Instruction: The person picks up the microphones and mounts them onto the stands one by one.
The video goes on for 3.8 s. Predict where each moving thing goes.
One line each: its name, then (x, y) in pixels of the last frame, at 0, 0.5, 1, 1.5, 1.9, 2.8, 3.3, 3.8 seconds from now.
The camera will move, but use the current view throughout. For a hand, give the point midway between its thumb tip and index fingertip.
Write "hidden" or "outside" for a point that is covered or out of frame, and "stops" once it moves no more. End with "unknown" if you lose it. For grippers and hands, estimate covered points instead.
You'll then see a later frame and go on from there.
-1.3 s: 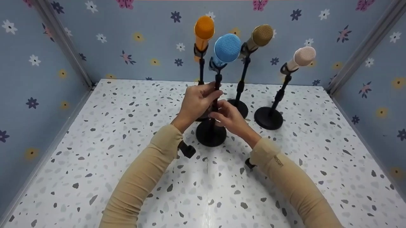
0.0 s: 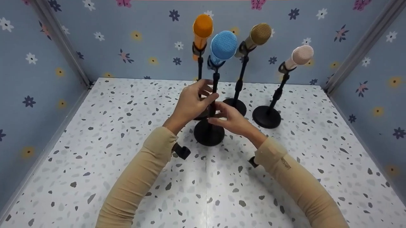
black stand with blue microphone: (215, 87) (215, 88) (214, 88) (210, 88) (196, 87) (168, 78) (162, 74) hidden
left hand: (213, 89) (201, 124) (203, 133) (199, 136) (189, 135) (169, 123) (164, 118) unknown
right hand: (205, 110) (213, 131) (212, 134) (207, 135) (198, 135) (177, 120) (173, 116) unknown

